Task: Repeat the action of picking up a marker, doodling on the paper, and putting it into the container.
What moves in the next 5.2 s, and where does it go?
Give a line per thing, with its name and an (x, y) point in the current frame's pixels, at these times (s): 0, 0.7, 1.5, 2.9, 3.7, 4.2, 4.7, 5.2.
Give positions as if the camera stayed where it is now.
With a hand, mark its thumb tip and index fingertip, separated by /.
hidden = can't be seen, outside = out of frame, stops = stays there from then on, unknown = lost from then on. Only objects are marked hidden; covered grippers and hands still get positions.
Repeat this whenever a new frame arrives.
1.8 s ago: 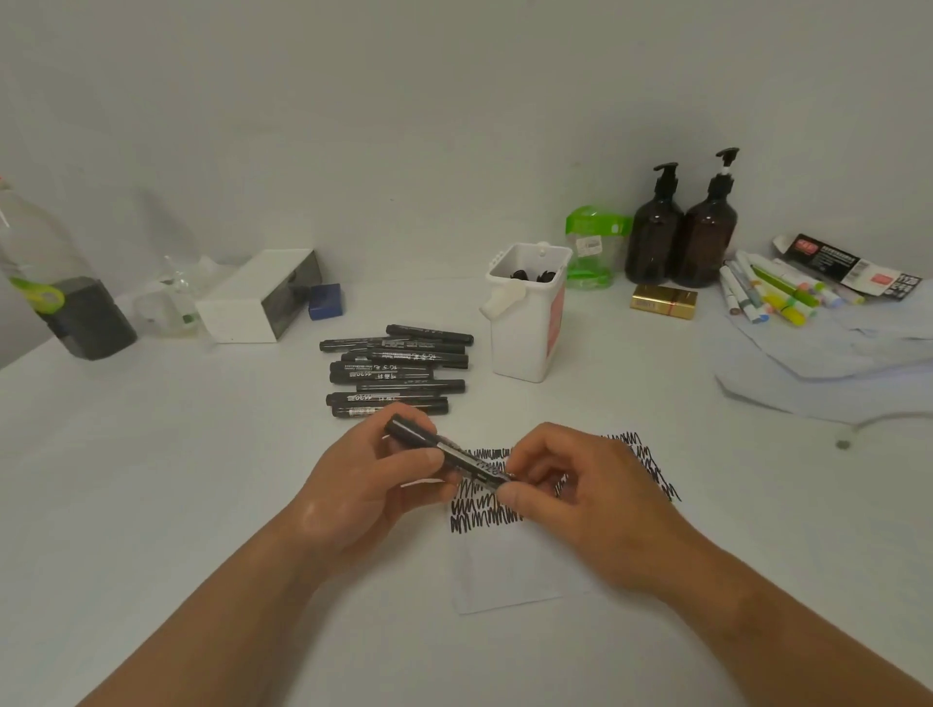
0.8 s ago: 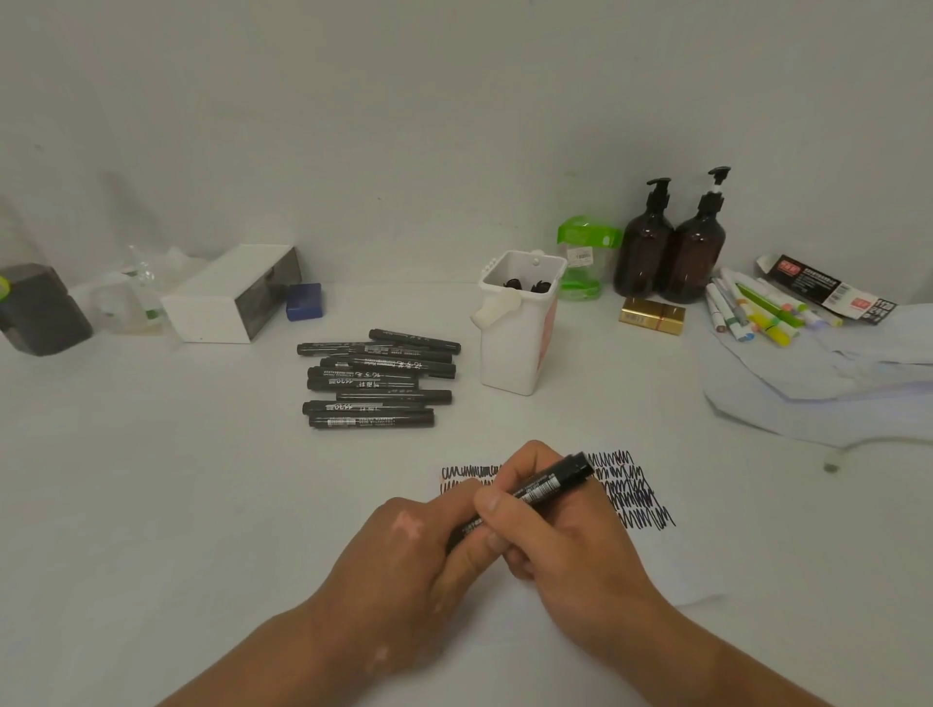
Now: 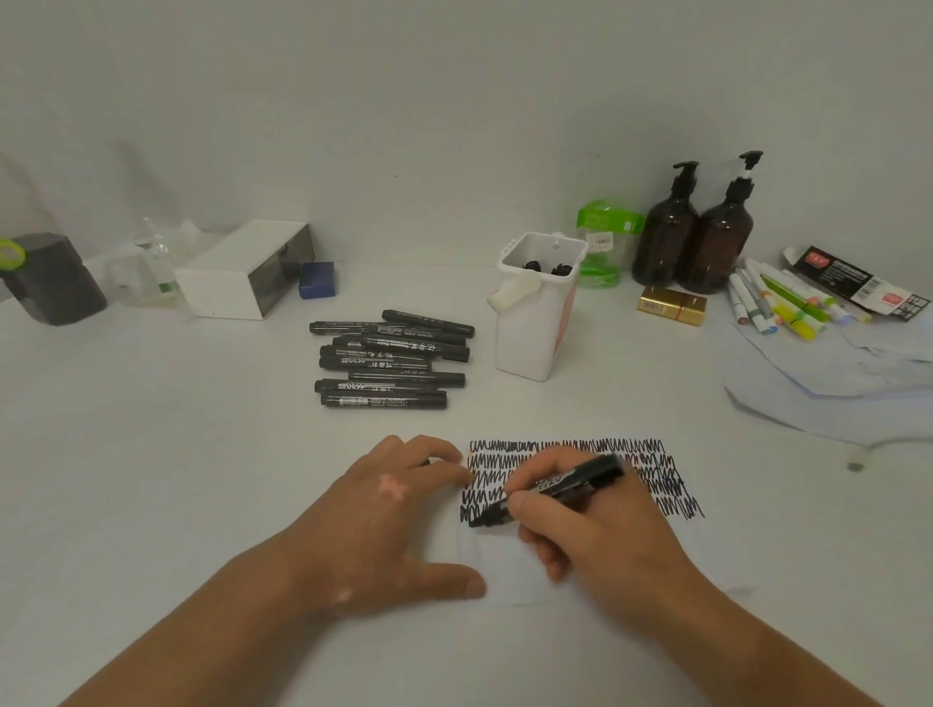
black marker: (548, 491) (535, 498) (562, 483) (504, 469) (487, 453) (458, 458) (503, 462) (569, 173)
left hand: (491, 595)/(485, 475) (488, 595)/(483, 474) (489, 590)/(482, 458) (441, 439)/(433, 472) (449, 455)/(436, 443) (467, 446)/(484, 431) (488, 488)/(499, 482) (412, 422)/(421, 437)
right hand: (510, 506)/(503, 500) (498, 508)/(496, 501) (527, 491)/(523, 487) (533, 472)/(525, 469) (515, 459)/(525, 470) (480, 509)/(470, 498) (560, 444)/(546, 426) (578, 127)/(572, 134)

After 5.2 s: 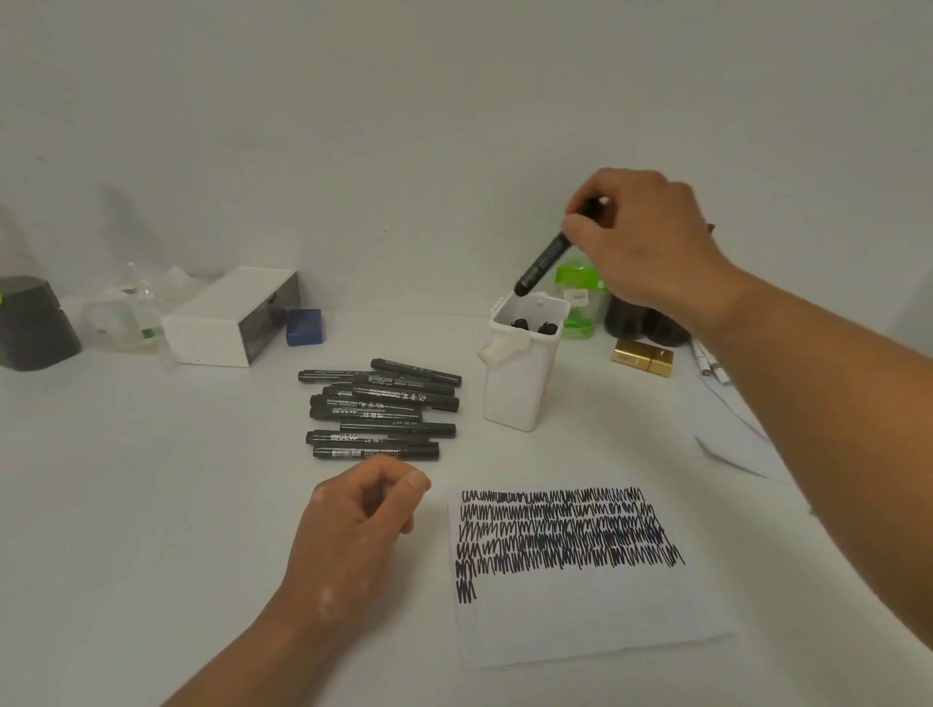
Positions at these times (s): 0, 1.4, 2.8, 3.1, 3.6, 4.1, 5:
black marker: (376, 452) (376, 452) (441, 479) (500, 511) (534, 523) (549, 524) (612, 489)
left hand: (418, 478)/(422, 492) (421, 482)/(421, 493) (448, 473)/(438, 474) (487, 517)/(481, 491) (525, 540)/(546, 536) (549, 536)/(545, 530) (529, 609)/(501, 516)
right hand: (567, 210)/(561, 215) (522, 276)/(522, 290) (542, 515)/(546, 517) (509, 548)/(516, 519) (513, 539)/(516, 527) (518, 513)/(532, 541) (595, 473)/(580, 474)

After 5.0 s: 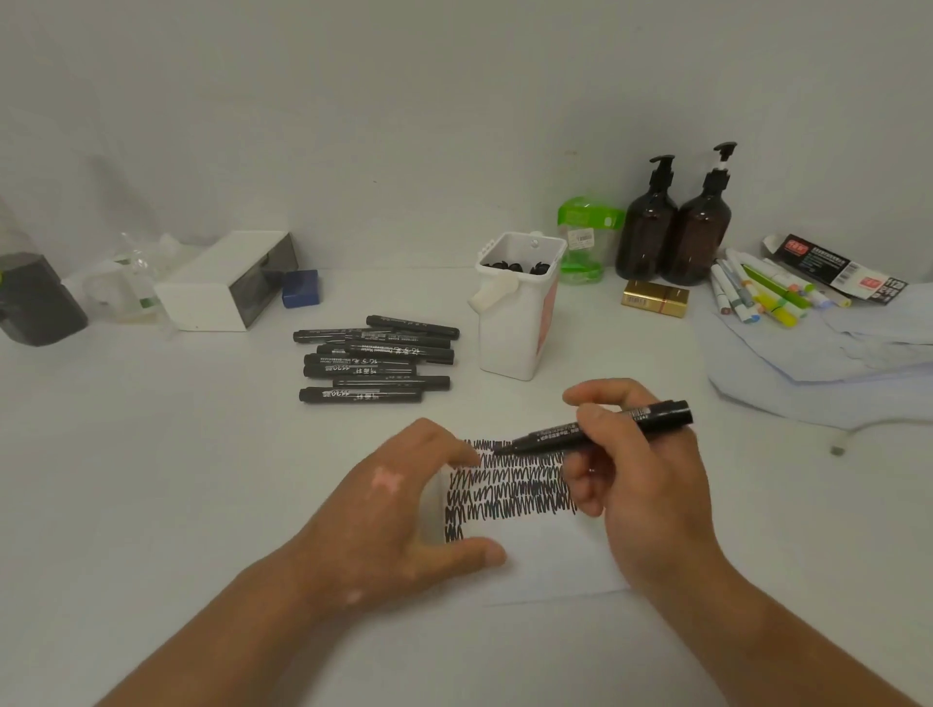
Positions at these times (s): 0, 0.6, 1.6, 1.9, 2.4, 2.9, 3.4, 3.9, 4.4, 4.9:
black marker: (593, 430) (530, 486) (540, 485) (607, 422) (580, 418) (521, 445) (510, 463) (510, 465) (489, 454) (440, 441)
left hand: (509, 553)/(485, 464) (492, 583)/(482, 468) (490, 582)/(481, 467) (439, 474)/(459, 432) (418, 439)/(427, 422) (444, 466)/(449, 467) (449, 434)/(435, 477) (452, 436)/(431, 477) (449, 445)/(431, 456) (437, 431)/(462, 421)
right hand: (576, 415)/(560, 416) (486, 498)/(492, 495) (502, 496)/(508, 497) (560, 418)/(573, 429) (593, 397)/(593, 416) (551, 433)/(535, 439) (509, 441)/(532, 463) (511, 441)/(545, 472) (505, 443)/(514, 462) (473, 483)/(468, 477)

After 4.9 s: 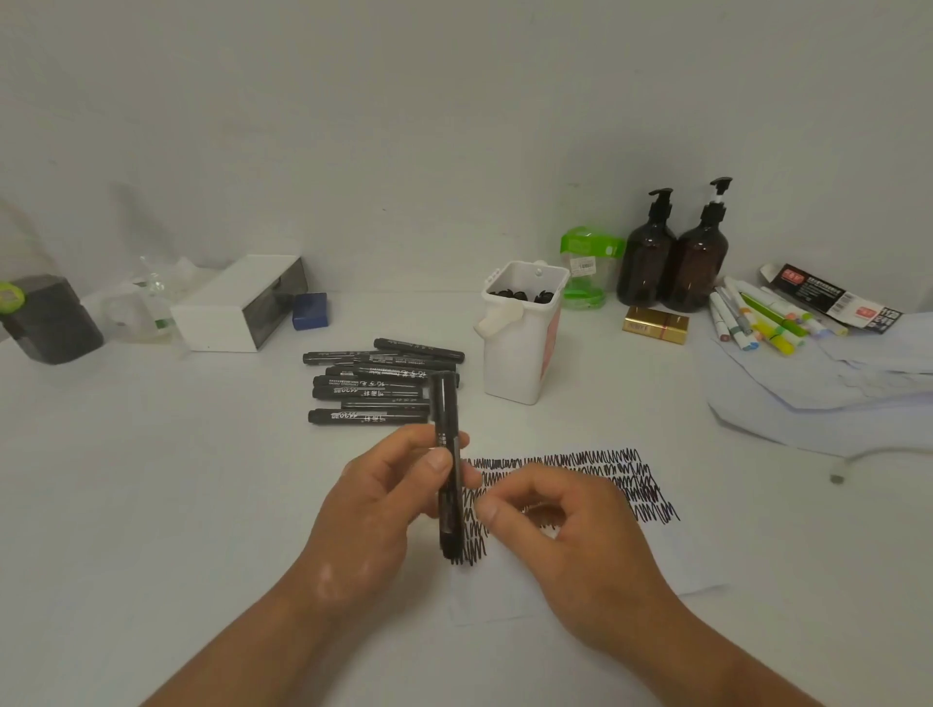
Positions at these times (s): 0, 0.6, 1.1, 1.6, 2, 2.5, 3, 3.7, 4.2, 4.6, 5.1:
black marker: (448, 465) (571, 433) (554, 219) hidden hidden hidden hidden hidden hidden hidden hidden
black marker: (367, 417) (367, 417) (367, 417) (367, 417) (367, 417) (367, 417) (365, 421) (414, 411) (493, 479) (516, 487) (531, 492)
left hand: (446, 455)/(469, 445) (446, 461)/(461, 473) (405, 449)/(409, 443) (405, 450)/(410, 446) (408, 450)/(412, 448) (416, 460)/(422, 460) (354, 439)/(368, 404) (406, 425)/(420, 403) (474, 494)/(472, 461) (506, 508)/(521, 479) (524, 500)/(513, 517)
right hand: (480, 507)/(475, 501) (606, 402)/(597, 418) (550, 181)/(557, 183) (505, 271)/(514, 269) (514, 255)/(521, 277) (555, 470)/(555, 477) (563, 465)/(565, 470) (557, 477)/(561, 485) (519, 510)/(520, 480) (527, 494)/(521, 480) (508, 490)/(513, 501)

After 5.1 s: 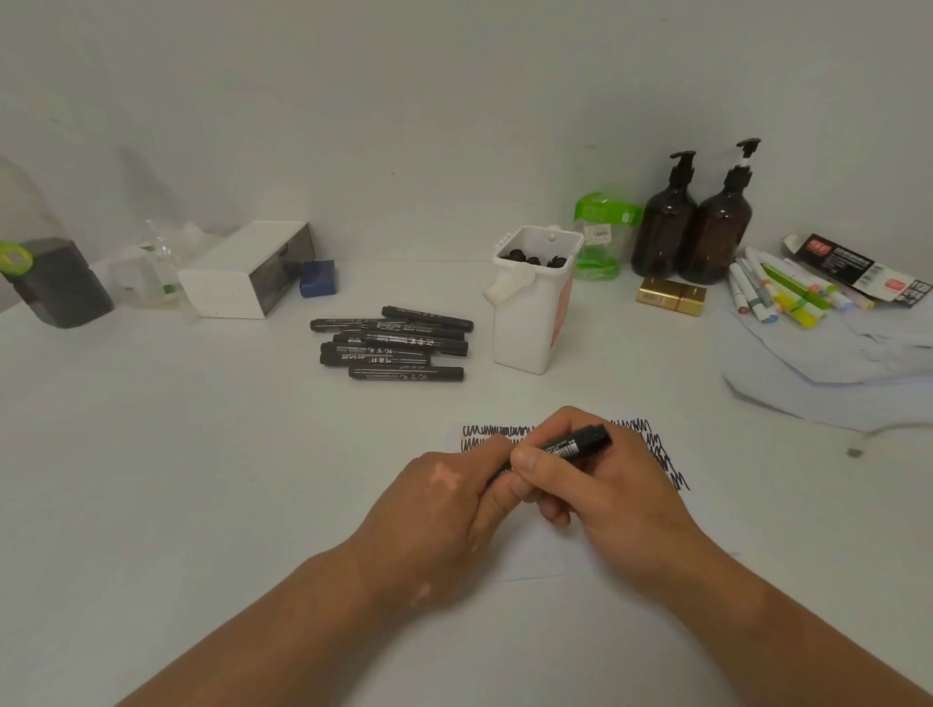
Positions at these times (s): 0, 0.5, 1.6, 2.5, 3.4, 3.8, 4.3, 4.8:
black marker: (539, 456) (556, 448) (553, 472) (573, 459) (578, 426) (519, 445) (525, 449) (511, 434)
white paper with black scribbles: (579, 496) (579, 496) (565, 485) stops
left hand: (532, 463)/(520, 482) (554, 500)/(530, 457) (516, 554)/(501, 451) (520, 552)/(502, 446) (481, 458)/(491, 435) (467, 421)/(462, 450) (467, 418)/(459, 458) (483, 448)/(468, 413)
right hand: (516, 453)/(521, 465) (536, 445)/(539, 452) (512, 488)/(513, 484) (525, 473)/(531, 468) (581, 414)/(573, 421) (533, 442)/(532, 443) (519, 442)/(548, 450) (548, 445)/(541, 439)

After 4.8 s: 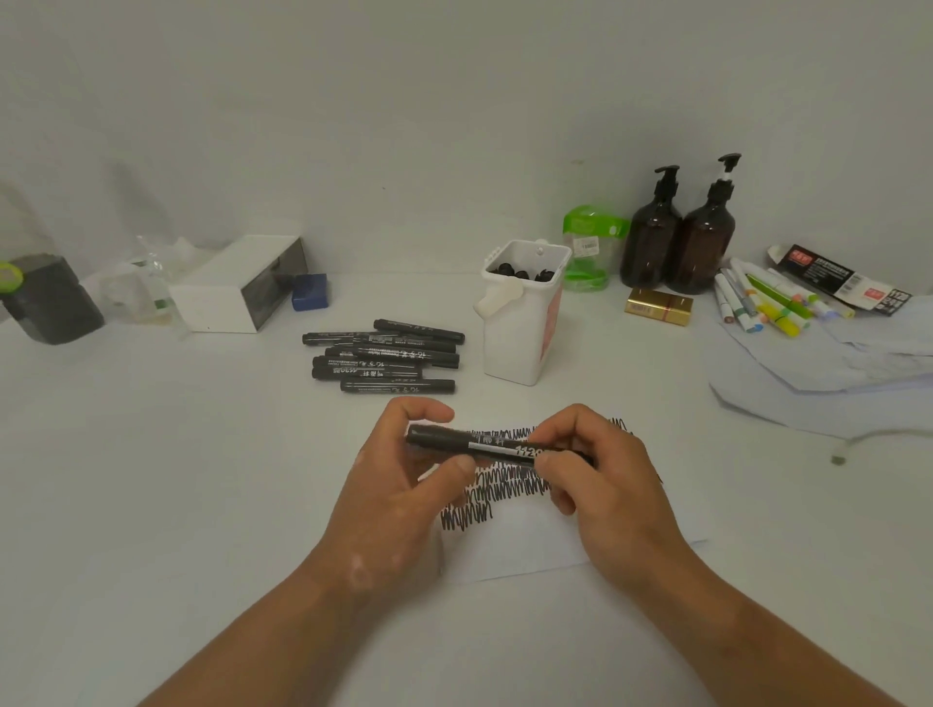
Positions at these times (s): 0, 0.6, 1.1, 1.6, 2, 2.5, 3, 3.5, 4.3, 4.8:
black marker: (500, 448) (490, 455) (601, 385) (556, 202) (514, 242) hidden hidden hidden hidden hidden
left hand: (472, 462)/(458, 427) (485, 469)/(497, 456) (442, 441)/(448, 439) (419, 427)/(425, 431) (415, 424)/(423, 434) (422, 425)/(425, 437) (424, 427)/(427, 439) (425, 425)/(426, 439) (389, 403)/(411, 376) (403, 396)/(405, 387)
right hand: (537, 459)/(529, 452) (536, 443)/(530, 414) (648, 371)/(640, 371) (564, 158)/(564, 155) (516, 215)/(522, 223) (519, 239)/(526, 262) (482, 255)/(512, 286) (520, 225)/(528, 249) (573, 463)/(581, 465) (572, 469)/(579, 472)

